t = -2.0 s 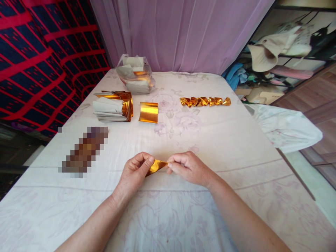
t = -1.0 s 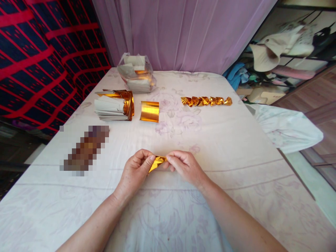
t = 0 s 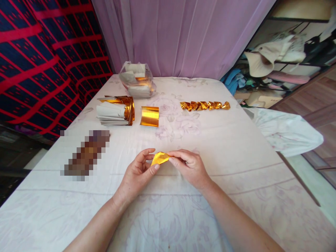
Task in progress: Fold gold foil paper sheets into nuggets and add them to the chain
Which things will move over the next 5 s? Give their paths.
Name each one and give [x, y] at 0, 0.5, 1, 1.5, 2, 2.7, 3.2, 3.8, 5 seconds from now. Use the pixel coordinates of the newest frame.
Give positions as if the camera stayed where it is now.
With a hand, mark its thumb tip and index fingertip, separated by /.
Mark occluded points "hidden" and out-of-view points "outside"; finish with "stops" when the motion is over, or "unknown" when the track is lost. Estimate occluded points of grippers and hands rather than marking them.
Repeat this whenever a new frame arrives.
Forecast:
left hand: [159, 164]/[156, 153] [155, 162]/[157, 157] [155, 163]/[156, 158] [154, 163]/[155, 155] [153, 163]/[154, 156] [153, 163]/[155, 157] [153, 163]/[157, 157] [154, 164]/[159, 157] [152, 163]/[151, 166]
right hand: [170, 158]/[165, 156] [169, 158]/[164, 158] [169, 158]/[164, 160] [168, 161]/[161, 159] [169, 161]/[162, 158] [168, 161]/[162, 159] [168, 161]/[162, 160] [167, 161]/[160, 160] [166, 162]/[165, 167]

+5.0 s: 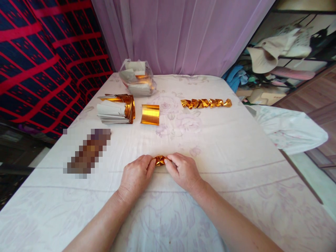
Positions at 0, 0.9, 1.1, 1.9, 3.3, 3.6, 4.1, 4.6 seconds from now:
gold foil nugget: [160, 161] [161, 161] [161, 162] [162, 156] [177, 105] [178, 104] [178, 103] [165, 122]
left hand: [152, 160]/[152, 164] [153, 161]/[153, 164] [154, 161]/[153, 165] [155, 158]/[153, 162] [136, 143]/[142, 151] [139, 143]/[143, 151] [140, 144]/[143, 152] [141, 145]/[140, 138]
right hand: [166, 159]/[165, 164] [167, 159]/[169, 167] [168, 159]/[171, 169] [171, 158]/[179, 169] [177, 107]/[178, 113] [178, 111]/[178, 115] [177, 108]/[180, 112] [173, 124]/[172, 128]

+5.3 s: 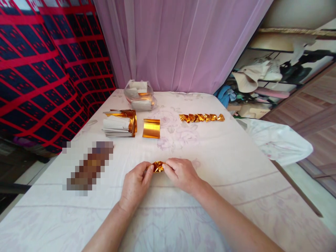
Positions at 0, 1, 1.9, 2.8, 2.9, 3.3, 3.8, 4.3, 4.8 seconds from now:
gold foil nugget: [158, 167] [159, 168] [159, 169] [159, 166] [161, 156] [174, 125] [177, 118] stops
left hand: [152, 166]/[154, 169] [154, 168]/[156, 174] [153, 168]/[156, 174] [151, 164]/[152, 168] [148, 162]/[149, 164] [144, 158]/[145, 161] stops
right hand: [164, 164]/[168, 174] [166, 165]/[175, 175] [166, 166]/[175, 176] [171, 167]/[175, 176] [173, 160]/[176, 169] [180, 130]/[177, 135] [179, 121]/[178, 125] [174, 129]/[171, 131] [160, 136]/[159, 140]

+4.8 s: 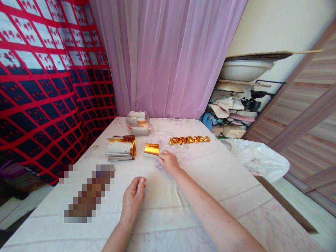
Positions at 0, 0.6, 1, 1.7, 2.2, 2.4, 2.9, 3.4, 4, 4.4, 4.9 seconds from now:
gold foil sheet with white back: [152, 150] [161, 176] [162, 181] [165, 182] [168, 184] [169, 185] [168, 181] [170, 179] [171, 194] stops
left hand: [144, 178]/[145, 182] [142, 180]/[144, 173] [152, 185]/[152, 178] [160, 200]/[163, 193] [161, 199]/[162, 191] [163, 199]/[163, 191] [161, 198]/[161, 192] [161, 203]/[161, 191] [162, 198]/[163, 197] [160, 192]/[161, 184] [161, 195]/[164, 188]
right hand: [158, 158]/[157, 162] [168, 162]/[170, 168] [169, 167]/[169, 171] [164, 206]/[161, 195] [166, 199]/[162, 195] [166, 202]/[163, 195] [165, 203]/[163, 196] [172, 195]/[169, 199] [176, 194]/[172, 195] [174, 193]/[172, 196] [174, 193]/[172, 182]

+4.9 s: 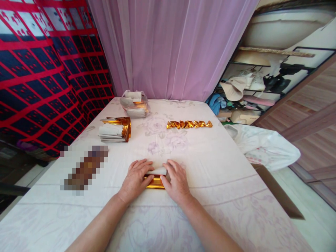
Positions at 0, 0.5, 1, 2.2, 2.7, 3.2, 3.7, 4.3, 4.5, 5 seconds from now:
left hand: [151, 176]/[154, 170] [150, 175]/[151, 166] [151, 173]/[150, 175] [151, 172]/[148, 178] [151, 171]/[149, 176] [151, 172]/[150, 174] [151, 172]/[152, 171] stops
right hand: [163, 176]/[163, 166] [166, 175]/[164, 169] [167, 173]/[165, 177] [168, 173]/[166, 177] [168, 171]/[165, 175] [167, 170]/[166, 173] [168, 171]/[167, 173] [168, 173]/[161, 174] [160, 183]/[152, 186] [161, 194]/[155, 193]

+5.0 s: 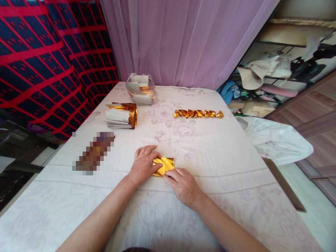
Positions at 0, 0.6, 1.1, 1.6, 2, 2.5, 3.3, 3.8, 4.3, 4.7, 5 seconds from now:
gold foil sheet with white back: [163, 167] [165, 169] [163, 168] [164, 168] [164, 169] [164, 170] [171, 164] [171, 164] [170, 160] stops
left hand: [159, 164]/[160, 159] [160, 164]/[160, 158] [160, 165]/[159, 159] [164, 175]/[160, 159] [156, 176]/[159, 160] [154, 176]/[160, 159] [153, 173]/[161, 156] [164, 190]/[165, 165] [163, 183]/[165, 165] [160, 169]/[164, 165] [161, 167]/[163, 163]
right hand: [168, 180]/[161, 179] [181, 181]/[173, 179] [169, 170]/[165, 158] [169, 169]/[166, 158] [169, 169]/[166, 158] [167, 177]/[163, 164] [171, 188]/[167, 172] [180, 180]/[175, 166] [166, 170]/[164, 156] [170, 169]/[169, 156] [173, 168]/[171, 164]

